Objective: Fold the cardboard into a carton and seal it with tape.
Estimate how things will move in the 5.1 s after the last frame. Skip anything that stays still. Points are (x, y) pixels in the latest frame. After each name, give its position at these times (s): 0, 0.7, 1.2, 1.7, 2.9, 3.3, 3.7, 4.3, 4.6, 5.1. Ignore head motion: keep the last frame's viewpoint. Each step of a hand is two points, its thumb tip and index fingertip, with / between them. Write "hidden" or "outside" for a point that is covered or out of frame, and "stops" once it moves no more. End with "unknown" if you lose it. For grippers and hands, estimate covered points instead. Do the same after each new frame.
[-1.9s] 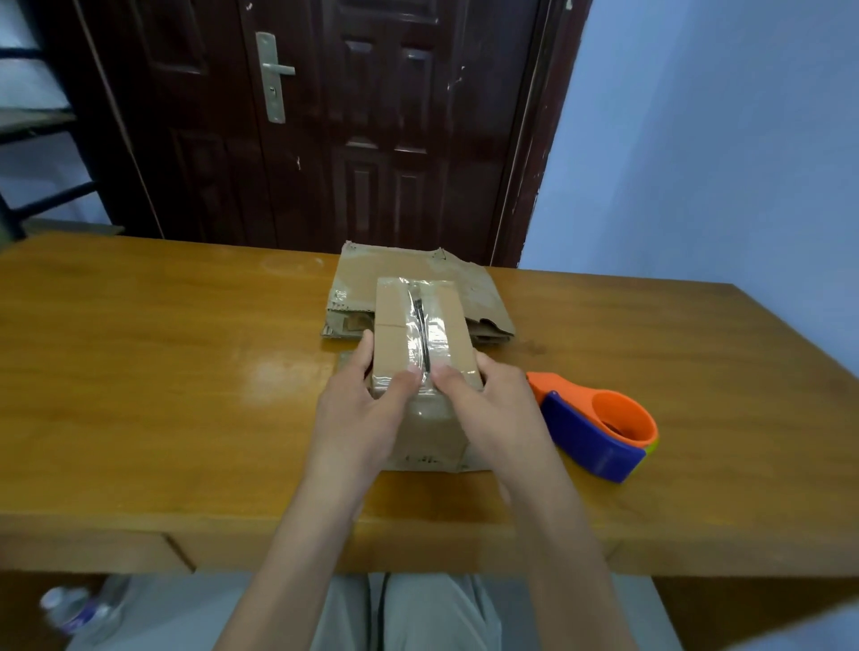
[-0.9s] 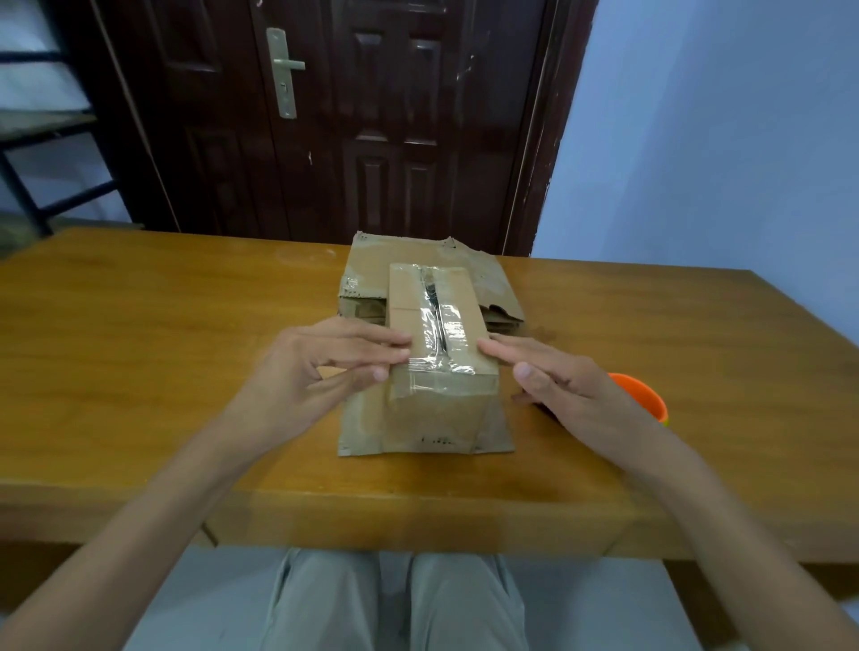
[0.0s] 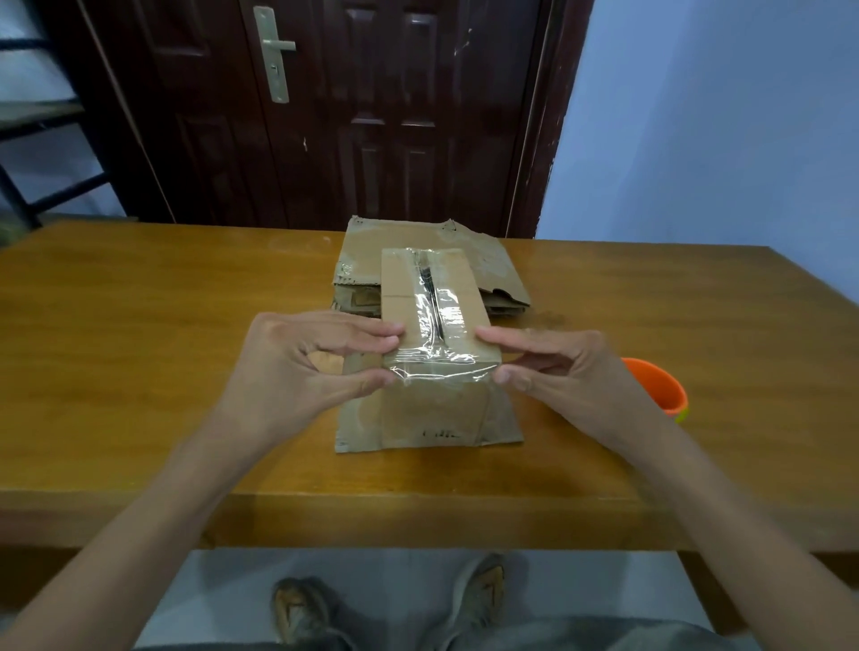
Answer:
cardboard carton marked 4-3: (435, 352) (432, 352) (434, 351) (436, 350) (437, 348) (411, 362) (397, 388) (411, 381) (314, 377) (173, 307)
left hand: (393, 379)/(391, 337) (403, 374)/(397, 337) (403, 387)/(397, 333) (412, 364)/(396, 332) (393, 354)/(399, 333) (446, 405)/(458, 367) (316, 269)/(315, 261) (327, 295)/(330, 293) (215, 284)/(239, 280) (81, 250)/(108, 256)
right hand: (505, 378)/(485, 330) (493, 366)/(491, 320) (496, 369)/(490, 318) (481, 356)/(478, 322) (500, 346)/(475, 326) (528, 329)/(523, 311) (503, 316)/(500, 310) (496, 294)/(487, 326) (406, 303)/(402, 330) (254, 241)/(266, 270)

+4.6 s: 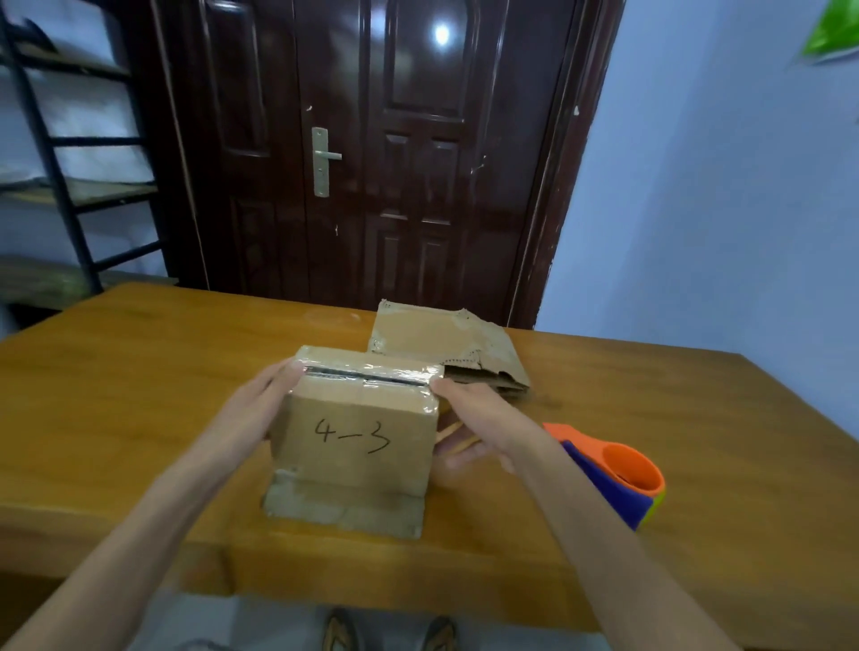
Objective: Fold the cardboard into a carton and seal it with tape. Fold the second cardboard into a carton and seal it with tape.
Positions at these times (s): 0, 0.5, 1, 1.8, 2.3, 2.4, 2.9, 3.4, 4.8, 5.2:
cardboard carton marked 4-3: (357, 435) (242, 369) (252, 350) stops
plain cardboard carton with notched flaps: (450, 341) (450, 341) (450, 341) (449, 350) (446, 344) (442, 343) (448, 357) (466, 298) (402, 433) (401, 434)
left hand: (297, 356)/(305, 352) (183, 319)/(200, 324) (197, 302)/(188, 293) (422, 380)/(427, 351) (408, 348)/(386, 320) (416, 342)/(391, 313) (405, 354)/(395, 335) (448, 304)/(398, 275) (379, 325)/(402, 332) (369, 322)/(393, 335)
right hand: (434, 381)/(426, 402) (312, 320)/(314, 343) (317, 299)/(329, 320) (450, 377)/(472, 355) (458, 361)/(477, 371) (457, 349)/(467, 362) (459, 387)/(453, 360) (484, 245)/(481, 267) (442, 345)/(445, 333) (451, 334)/(459, 318)

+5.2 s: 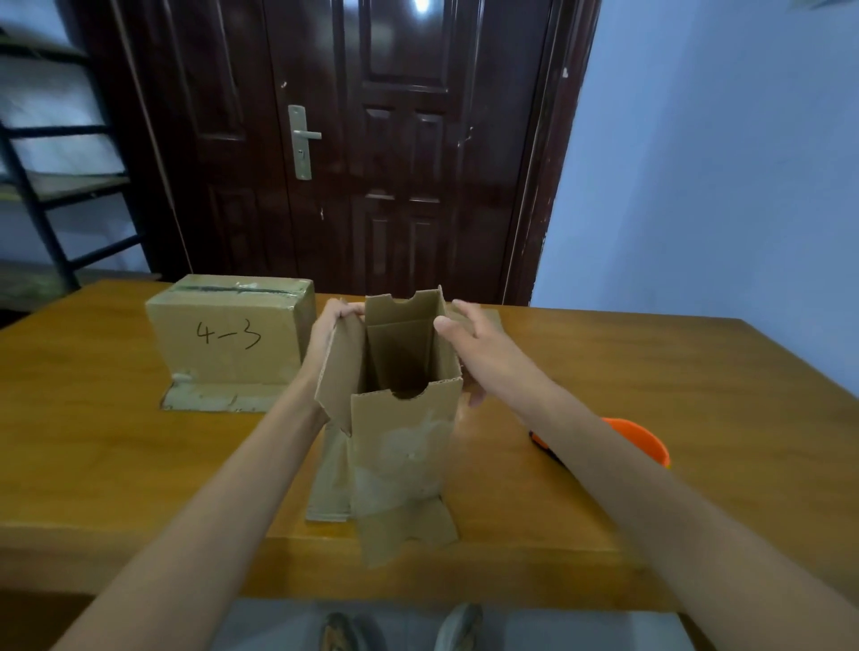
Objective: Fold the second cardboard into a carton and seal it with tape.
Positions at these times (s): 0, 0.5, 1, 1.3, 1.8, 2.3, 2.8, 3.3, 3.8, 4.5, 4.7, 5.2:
plain cardboard carton with notched flaps: (393, 423) (414, 428) (413, 442) (409, 443) (415, 446) (402, 433) (396, 417) (367, 353) (402, 408) (393, 409) (390, 411) (385, 401)
orange and blue tape dispenser: (617, 443) (617, 443) (617, 443) (617, 443) (617, 443) (617, 443) (617, 443) (617, 443) (599, 441) (575, 375) (531, 372) (515, 371)
left hand: (352, 306)/(378, 319) (371, 303)/(381, 318) (410, 314)/(398, 339) (410, 333)/(407, 325) (410, 337)/(408, 330) (378, 310)/(388, 320) (393, 442)/(366, 391) (474, 335)/(445, 292) (494, 396)/(479, 376) (492, 411)/(485, 374) (491, 411)/(480, 330) (420, 301)/(433, 312)
right hand: (439, 315)/(448, 297) (417, 384)/(413, 357) (400, 402)/(421, 344) (421, 353)/(438, 289) (443, 380)/(409, 371) (409, 395)/(411, 390) (395, 382)/(397, 381) (471, 332)/(430, 317) (578, 411)/(595, 384) (574, 348)/(519, 365) (531, 346)/(484, 362) (513, 344)/(466, 371)

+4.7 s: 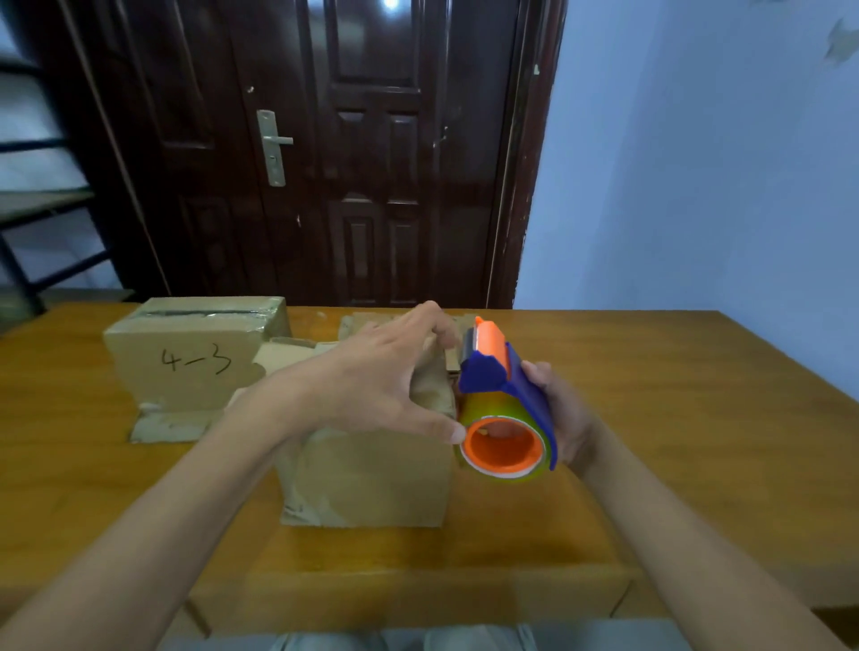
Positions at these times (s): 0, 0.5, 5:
orange and blue tape dispenser: (503, 403) (490, 401) (481, 395)
left hand: (468, 438)/(454, 351) (391, 324)/(405, 334) unknown
right hand: (507, 366)/(461, 381) (489, 362)/(444, 389) (486, 384)/(456, 368)

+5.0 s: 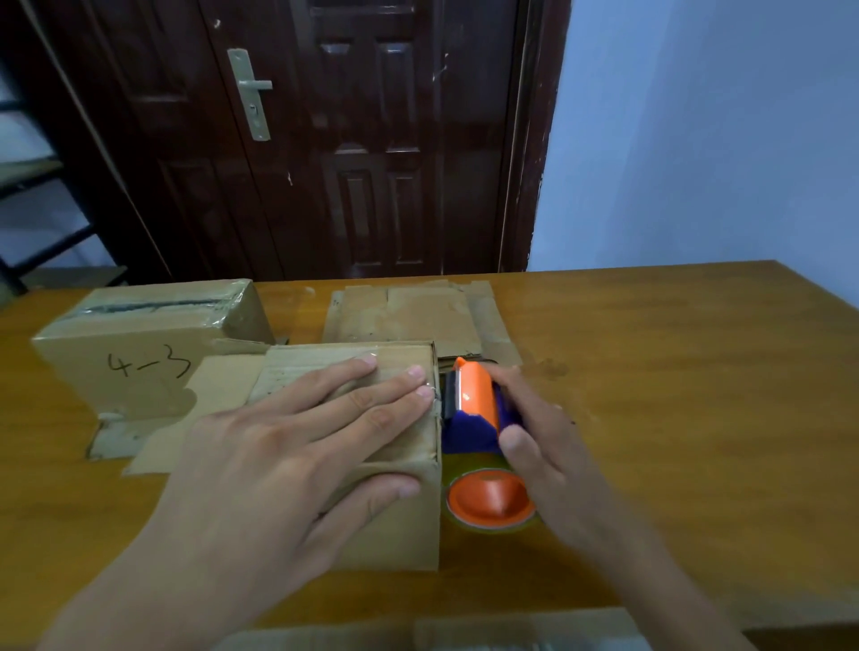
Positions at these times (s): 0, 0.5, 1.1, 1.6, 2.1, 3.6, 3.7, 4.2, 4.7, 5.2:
plain cardboard carton with notched flaps: hidden hidden (343, 462) (358, 470) (450, 497) (506, 504) (507, 506) (512, 506) (519, 508) (574, 522)
orange and blue tape dispenser: (486, 443) (494, 446) (502, 456) (503, 455) (494, 393) (601, 425) (641, 430) (743, 437) (773, 456) (760, 448)
right hand: (495, 412)/(456, 375) (461, 485)/(468, 404) (468, 516)/(476, 422) (468, 519)/(473, 418) (382, 420)/(407, 347) (539, 484)/(486, 371) (582, 490)/(521, 373) (697, 482)/(610, 369) (733, 489)/(646, 382) (720, 486)/(627, 376)

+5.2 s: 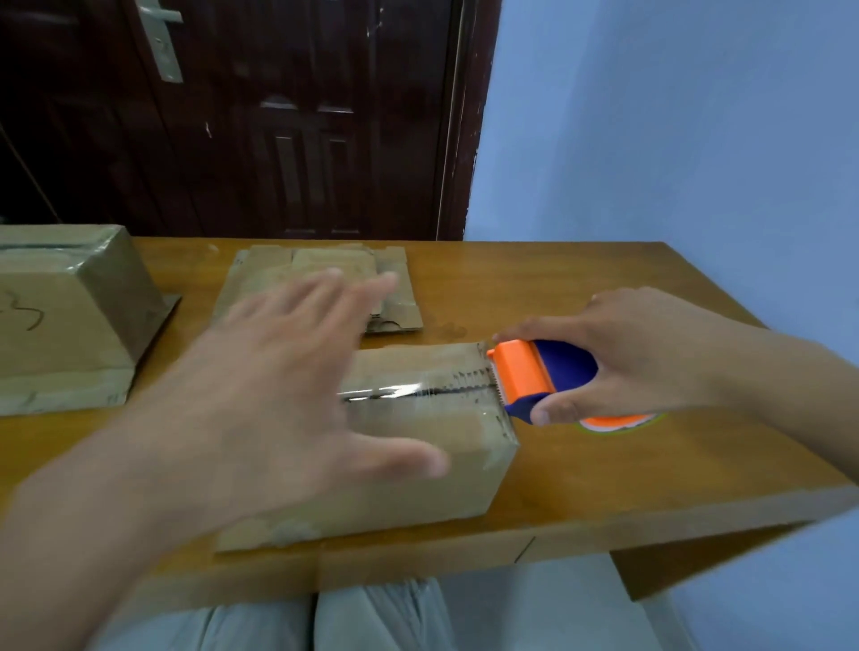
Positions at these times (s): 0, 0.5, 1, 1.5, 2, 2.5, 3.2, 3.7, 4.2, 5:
orange and blue tape dispenser: (564, 381) (592, 382) (591, 405) (595, 415) (568, 443) (567, 397) (590, 438) stops
left hand: (452, 481)/(399, 255) (535, 474)/(488, 336) (537, 472)/(490, 330) (538, 474)/(494, 333) (538, 470)/(493, 337) (535, 474)/(509, 333) (528, 451)/(504, 338) (320, 395)/(298, 314) (324, 383)/(321, 382) (344, 370)/(305, 321)
right hand: (530, 414)/(483, 326) (561, 409)/(506, 325) (560, 421)/(525, 353) (569, 439)/(544, 370) (542, 476)/(537, 394) (540, 420)/(558, 374) (520, 416)/(531, 367) (518, 417)/(524, 370) (429, 368)/(502, 326) (465, 351)/(475, 350)

